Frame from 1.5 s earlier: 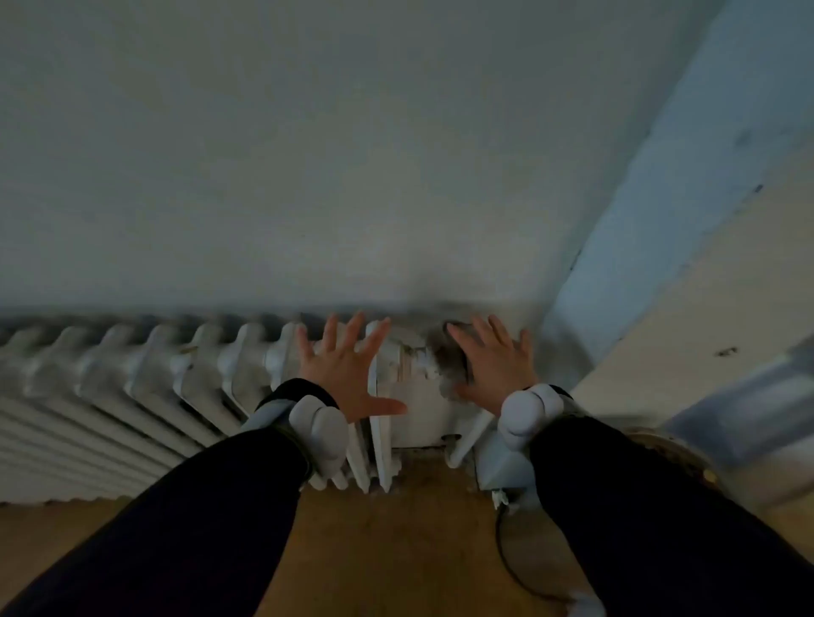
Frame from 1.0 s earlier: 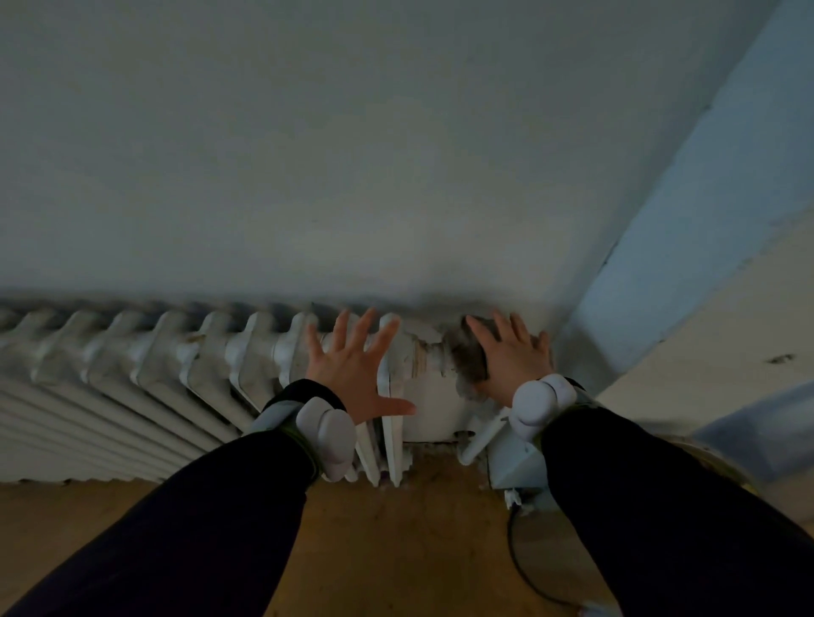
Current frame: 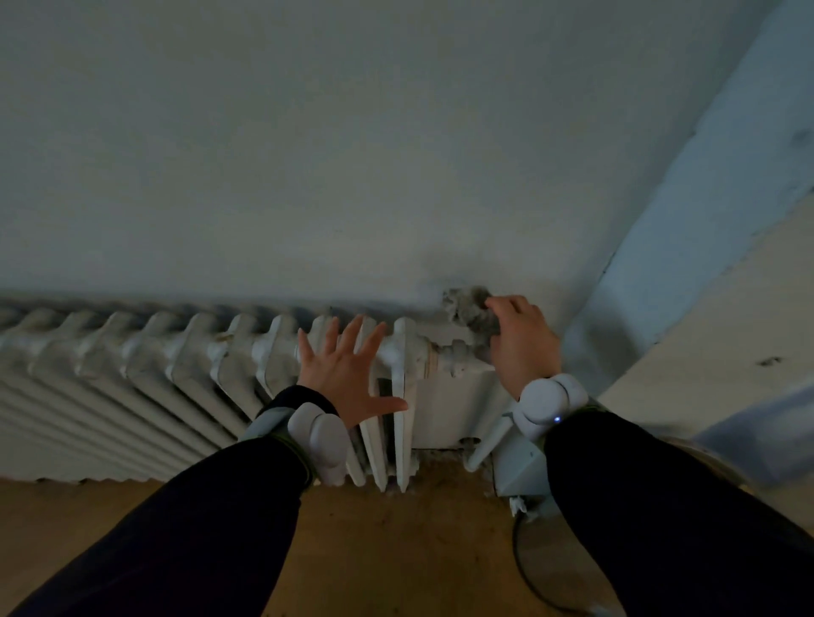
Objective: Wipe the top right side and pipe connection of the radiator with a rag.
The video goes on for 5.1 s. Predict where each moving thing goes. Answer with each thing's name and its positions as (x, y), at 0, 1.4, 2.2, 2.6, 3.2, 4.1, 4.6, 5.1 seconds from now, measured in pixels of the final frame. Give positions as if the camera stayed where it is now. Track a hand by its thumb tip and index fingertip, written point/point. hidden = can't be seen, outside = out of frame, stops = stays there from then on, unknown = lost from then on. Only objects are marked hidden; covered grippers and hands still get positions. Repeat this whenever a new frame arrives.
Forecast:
gray cleaning rag: (473, 314) (392, 435) (385, 443) (388, 421) (382, 416) (385, 446) (388, 449) (383, 425)
left hand: (409, 397)/(382, 315) (348, 464)/(337, 380) (337, 430)/(328, 397) (334, 422)/(323, 384) (337, 412)/(323, 382) (343, 436)/(335, 403) (343, 436)/(338, 412) (347, 438)/(330, 407)
right hand: (501, 333)/(488, 301) (412, 446)/(422, 419) (398, 440)/(414, 417) (394, 408)/(413, 397) (391, 404)/(398, 398) (389, 439)/(397, 429) (394, 440)/(395, 438) (384, 414)/(388, 405)

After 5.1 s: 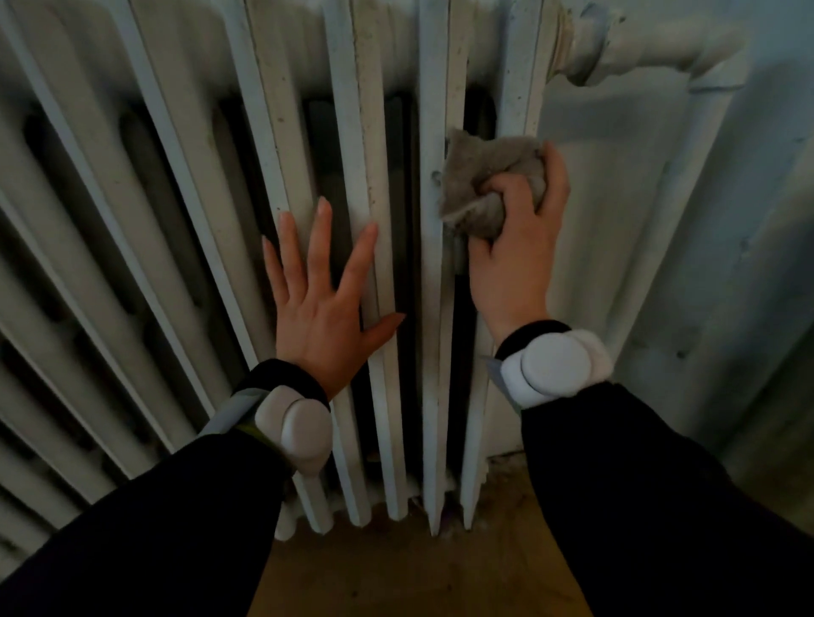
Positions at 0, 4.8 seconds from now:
gray cleaning rag: (486, 182) (490, 371)
left hand: (397, 307)/(364, 218) (411, 405)/(384, 344)
right hand: (467, 219)/(475, 194) (472, 389)/(482, 368)

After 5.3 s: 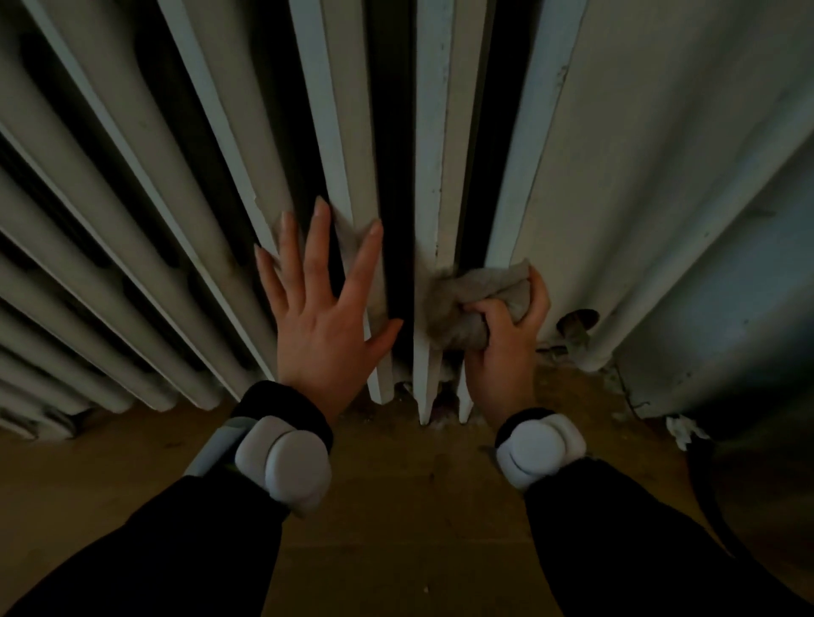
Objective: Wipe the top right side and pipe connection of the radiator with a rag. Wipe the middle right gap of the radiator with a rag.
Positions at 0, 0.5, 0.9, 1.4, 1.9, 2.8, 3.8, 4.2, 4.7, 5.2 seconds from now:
gray cleaning rag: (473, 305) (464, 342) (504, 234) (464, 342) (455, 376) (565, 295) outside outside outside outside
left hand: (396, 311)/(368, 218) (405, 319)/(376, 228) (383, 352)/(368, 266) (393, 351)/(380, 277) (392, 346)/(379, 278) (432, 214)/(431, 62) unknown
right hand: (470, 325)/(484, 276) (469, 352)/(475, 321) (479, 258)/(488, 238) (463, 343)/(479, 297) (458, 404)/(460, 376) (570, 302)/(555, 289) outside outside outside outside

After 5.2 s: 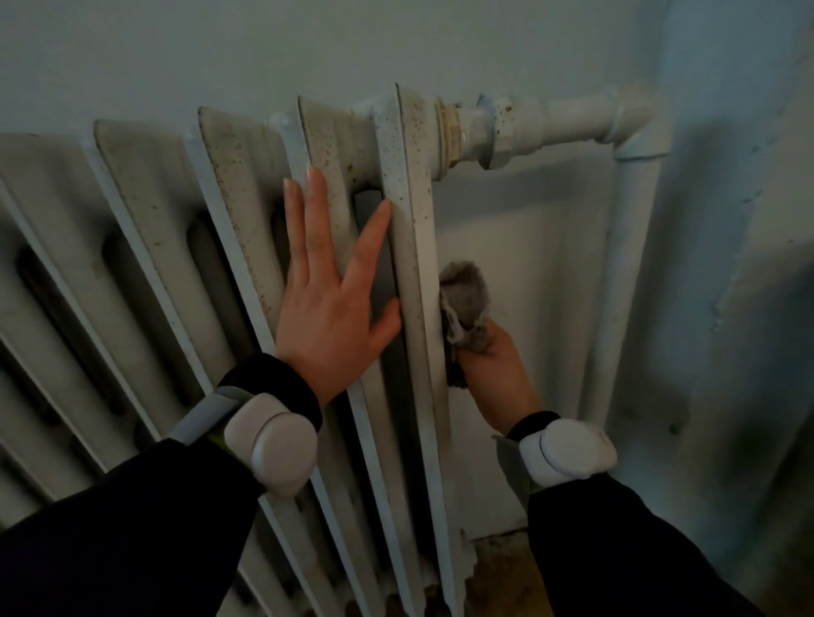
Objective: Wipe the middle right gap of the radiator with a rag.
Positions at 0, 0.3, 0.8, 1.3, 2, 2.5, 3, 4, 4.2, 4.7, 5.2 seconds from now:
gray cleaning rag: (464, 313) (479, 273) (457, 271) (462, 327) (475, 287) (467, 304) (470, 325) (469, 343) (468, 389) (466, 428) (468, 433)
left hand: (393, 279)/(374, 194) (395, 287)/(372, 194) (372, 282)/(360, 221) (373, 285)/(356, 247) (374, 317)/(368, 274) (378, 335)/(365, 278) (378, 335)/(366, 281) (390, 415)/(401, 344) (389, 416)/(397, 354) (390, 411)/(390, 360) (393, 432)/(407, 375)
right hand: (448, 331)/(437, 335) (471, 272)/(457, 258) (434, 296)/(422, 304) (448, 349)/(430, 346) (449, 290)/(439, 289) (439, 333)/(420, 333) (447, 351)/(430, 343) (443, 357)/(426, 361) (455, 410)/(437, 403) (459, 454)/(450, 453) (469, 447)/(459, 460)

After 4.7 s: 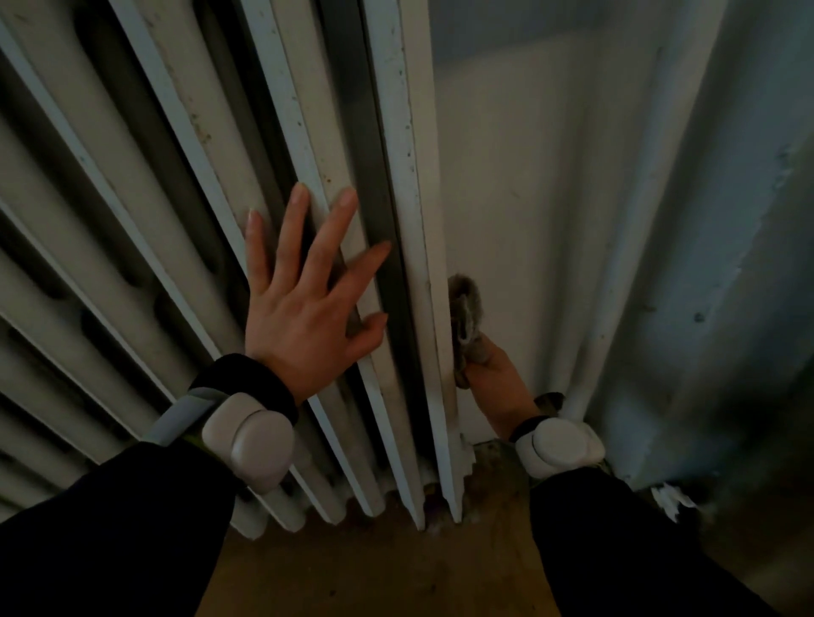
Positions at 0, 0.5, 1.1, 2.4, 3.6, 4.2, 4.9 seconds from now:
gray cleaning rag: (466, 324) (467, 327) (460, 319) (468, 304) (471, 418) (462, 344) (467, 413)
left hand: (377, 296)/(374, 233) (381, 319)/(394, 247) (406, 351)/(411, 272) (407, 357)/(428, 273) (409, 394)/(424, 325) (404, 400)/(428, 327) (413, 398)/(430, 329)
right hand: (457, 353)/(447, 349) (468, 343)/(457, 354) (445, 338)/(437, 331) (467, 320)/(452, 306) (471, 432)/(459, 410) (449, 355)/(433, 346) (462, 438)/(453, 408)

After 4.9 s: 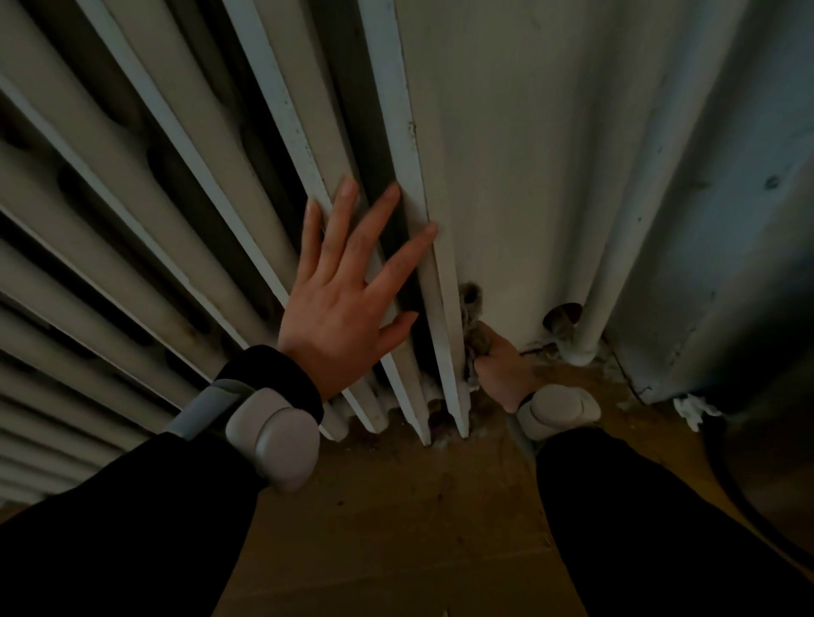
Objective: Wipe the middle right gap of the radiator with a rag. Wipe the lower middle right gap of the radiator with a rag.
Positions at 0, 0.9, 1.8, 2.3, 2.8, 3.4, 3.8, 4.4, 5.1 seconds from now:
gray cleaning rag: (473, 327) (468, 281) (473, 346) (471, 335) (478, 367) (477, 327) (476, 354) (529, 267) hidden
left hand: (407, 300)/(423, 207) (416, 324)/(438, 244) (408, 340)/(432, 268) (415, 317)/(435, 229) (418, 316)/(439, 227) (407, 296)/(420, 211) (410, 302)/(424, 214) (358, 264)/(360, 140) outside
right hand: (468, 353)/(459, 323) (459, 296)/(443, 288) (476, 357)/(469, 353) (468, 339)/(461, 319) (487, 378)/(470, 370) (477, 350)/(476, 335) (479, 374)/(467, 359) (508, 281)/(522, 253) unknown

